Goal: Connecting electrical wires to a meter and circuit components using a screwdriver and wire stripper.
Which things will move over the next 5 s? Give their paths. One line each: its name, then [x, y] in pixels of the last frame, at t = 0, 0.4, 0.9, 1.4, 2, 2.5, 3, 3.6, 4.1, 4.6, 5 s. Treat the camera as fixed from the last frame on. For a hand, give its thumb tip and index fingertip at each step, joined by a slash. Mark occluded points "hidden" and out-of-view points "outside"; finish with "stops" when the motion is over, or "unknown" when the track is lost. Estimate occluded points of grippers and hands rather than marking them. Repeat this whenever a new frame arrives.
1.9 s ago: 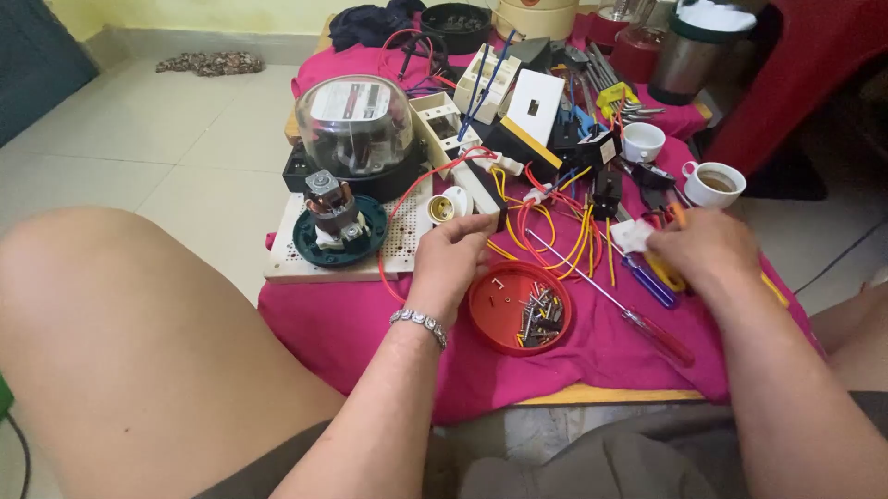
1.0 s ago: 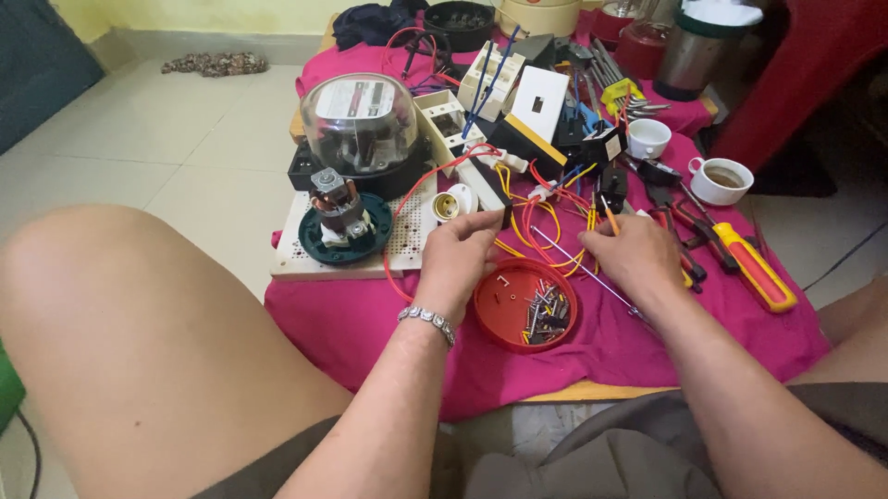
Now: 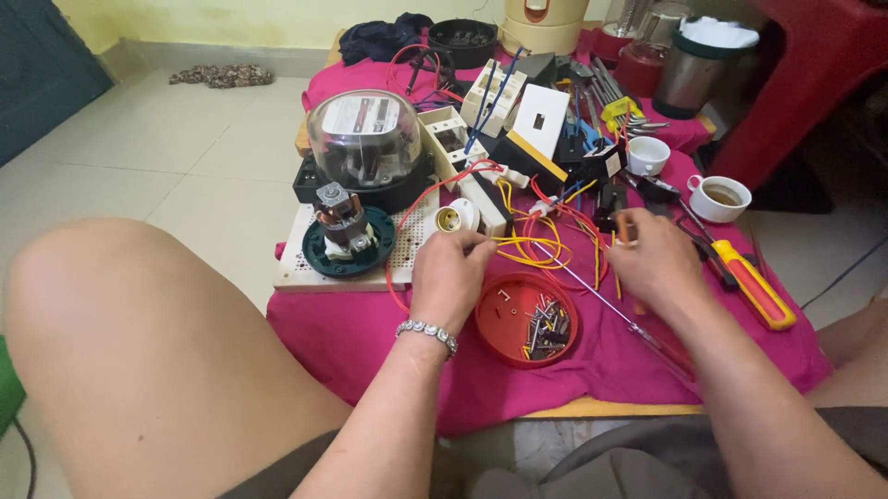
long screwdriver with red handle: [629, 324] [629, 324] [640, 311] [610, 332] [594, 321] [593, 323] [593, 325] [594, 326] [587, 328] [600, 331] [600, 339]
yellow electrical wire: [527, 249] [532, 254] [530, 239] [516, 222] [512, 218] [519, 229] [522, 228] [524, 230] [525, 231] [526, 236] [528, 239]
left hand: [493, 249]/[492, 247] [492, 272]/[491, 269] [492, 254]/[485, 256] [462, 224]/[472, 229] [458, 224]/[465, 230] [463, 228]/[471, 235] [465, 228]/[474, 235] [468, 228]/[478, 232] [470, 231]/[479, 237] [474, 235]/[477, 242] [481, 239]/[482, 244]
right hand: [614, 252]/[619, 224] [615, 287]/[618, 280] [626, 301]/[617, 292] [593, 349]/[579, 293] [589, 325]/[572, 293] [591, 322]/[570, 295] [597, 308]/[565, 300] [599, 313]/[569, 316] [588, 321]/[554, 314] [578, 336]/[564, 307] [583, 356]/[574, 339]

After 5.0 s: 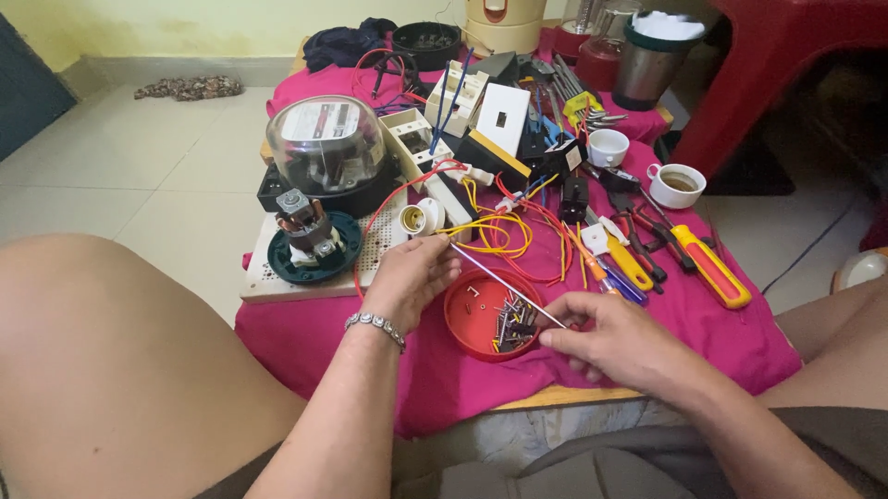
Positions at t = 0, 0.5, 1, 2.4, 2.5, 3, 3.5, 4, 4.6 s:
long screwdriver with red handle: [566, 328] [571, 332] [577, 323] [573, 329] [572, 329] [581, 310] [529, 281] [538, 275] [539, 273]
left hand: [446, 237]/[448, 242] [460, 250]/[452, 255] [464, 258]/[462, 256] [463, 262]/[463, 266] [464, 261]/[464, 266] [467, 253]/[467, 260] [483, 268]/[486, 276] stops
right hand: [549, 346]/[542, 330] [563, 334]/[558, 335] [568, 318]/[558, 330] [559, 322]/[552, 325] [556, 322]/[551, 326] [550, 295]/[548, 305] [494, 250]/[494, 266] [497, 262]/[512, 271] [501, 258]/[512, 269]

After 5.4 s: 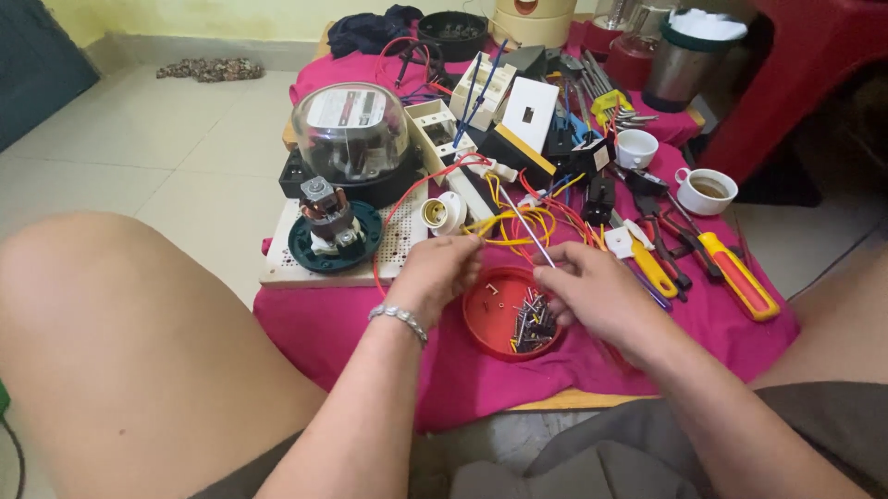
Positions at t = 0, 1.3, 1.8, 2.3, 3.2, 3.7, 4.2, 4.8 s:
long screwdriver with red handle: [569, 286] [583, 341] [581, 347] [582, 353] [585, 351] [583, 352] [583, 351] [580, 344]
yellow electrical wire: [511, 229] [516, 236] [518, 236] [517, 239] [519, 242] [519, 244] [521, 245] [517, 261]
left hand: [475, 238]/[479, 247] [475, 245]/[476, 255] [479, 244]/[481, 256] [481, 250]/[484, 258] [488, 256]/[489, 258] [488, 258]/[490, 260] [484, 256]/[486, 246] [488, 244]/[461, 222]
right hand: [538, 275]/[539, 266] [561, 321]/[552, 326] [553, 319]/[548, 330] [555, 323]/[546, 320] [554, 322]/[546, 323] [551, 324]/[544, 328] [551, 322]/[545, 321] [545, 327]/[548, 311]

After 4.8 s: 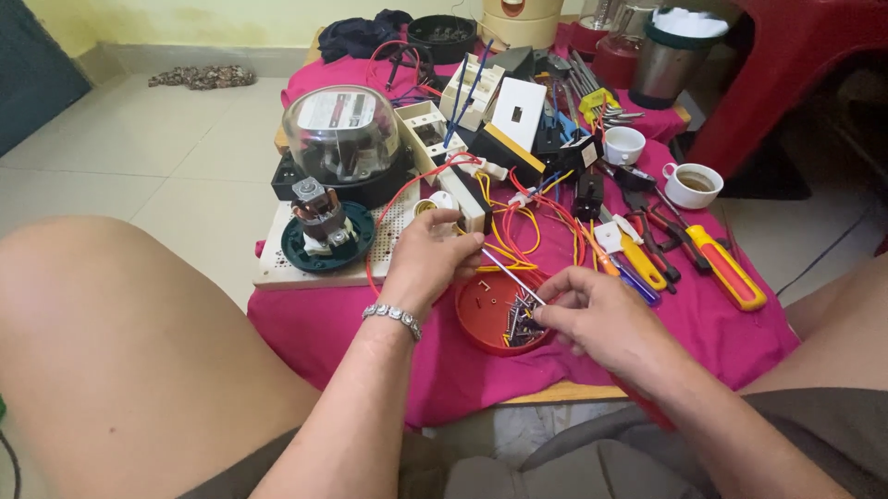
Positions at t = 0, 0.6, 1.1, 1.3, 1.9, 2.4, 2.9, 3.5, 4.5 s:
left hand: [482, 238]/[455, 217] [482, 241]/[478, 232] stops
right hand: [539, 318]/[542, 303] [537, 315]/[544, 305] [546, 304]/[539, 307] [536, 312]/[541, 303] [538, 312]/[541, 299] [539, 309]/[540, 304] [544, 306]/[539, 303] stops

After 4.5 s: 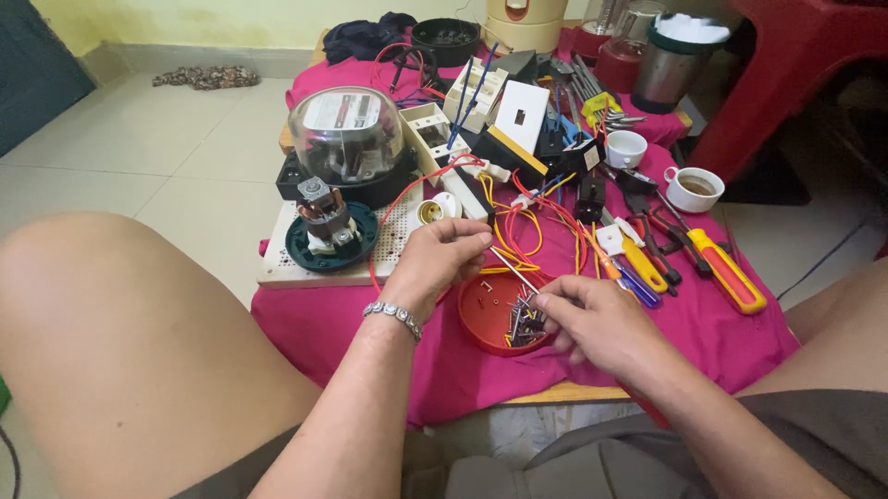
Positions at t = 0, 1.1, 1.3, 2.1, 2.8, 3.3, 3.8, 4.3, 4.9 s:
long screwdriver with red handle: [576, 330] [579, 319] [575, 312] [592, 311] [586, 311] [583, 309] [575, 313] stops
left hand: [488, 241]/[485, 232] [473, 235]/[470, 230] [473, 239]/[471, 236] [468, 253]/[467, 243] [482, 289]/[482, 282] [440, 259]/[456, 256] [453, 269]/[460, 263] [439, 272]/[455, 264] [443, 267]/[455, 262]
right hand: [545, 301]/[537, 301] [560, 288]/[548, 276] [562, 287]/[548, 271] [572, 286]/[565, 271] [566, 290]/[557, 280] [570, 294]/[561, 271] [556, 296]/[552, 283] stops

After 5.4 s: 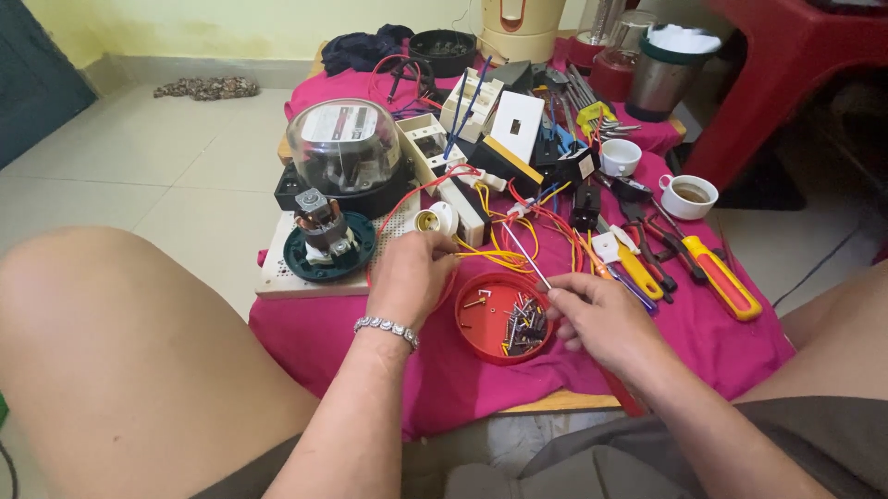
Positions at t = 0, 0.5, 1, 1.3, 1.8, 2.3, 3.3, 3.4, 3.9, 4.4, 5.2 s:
long screwdriver with red handle: [572, 319] [567, 323] [557, 324] [551, 323] [550, 326] [542, 333] [556, 317] stops
yellow electrical wire: [499, 258] [496, 269] [498, 271] [493, 263] [489, 276] [486, 276] [461, 280] [461, 281] [460, 288] [461, 293] [459, 296]
left hand: [451, 263]/[458, 257] [452, 256]/[453, 252] [458, 226]/[455, 222] [431, 216]/[427, 215] [440, 225]/[440, 212] [438, 217]/[434, 206] [444, 211]/[440, 204] [445, 213]/[442, 209] [454, 217]/[453, 217] [464, 227]/[464, 229] [462, 234]/[462, 240]
right hand: [556, 296]/[548, 288] [552, 300]/[541, 293] [536, 307]/[526, 296] [530, 323]/[521, 298] [531, 318]/[521, 300] [522, 324]/[513, 307] [542, 307]/[531, 299] stops

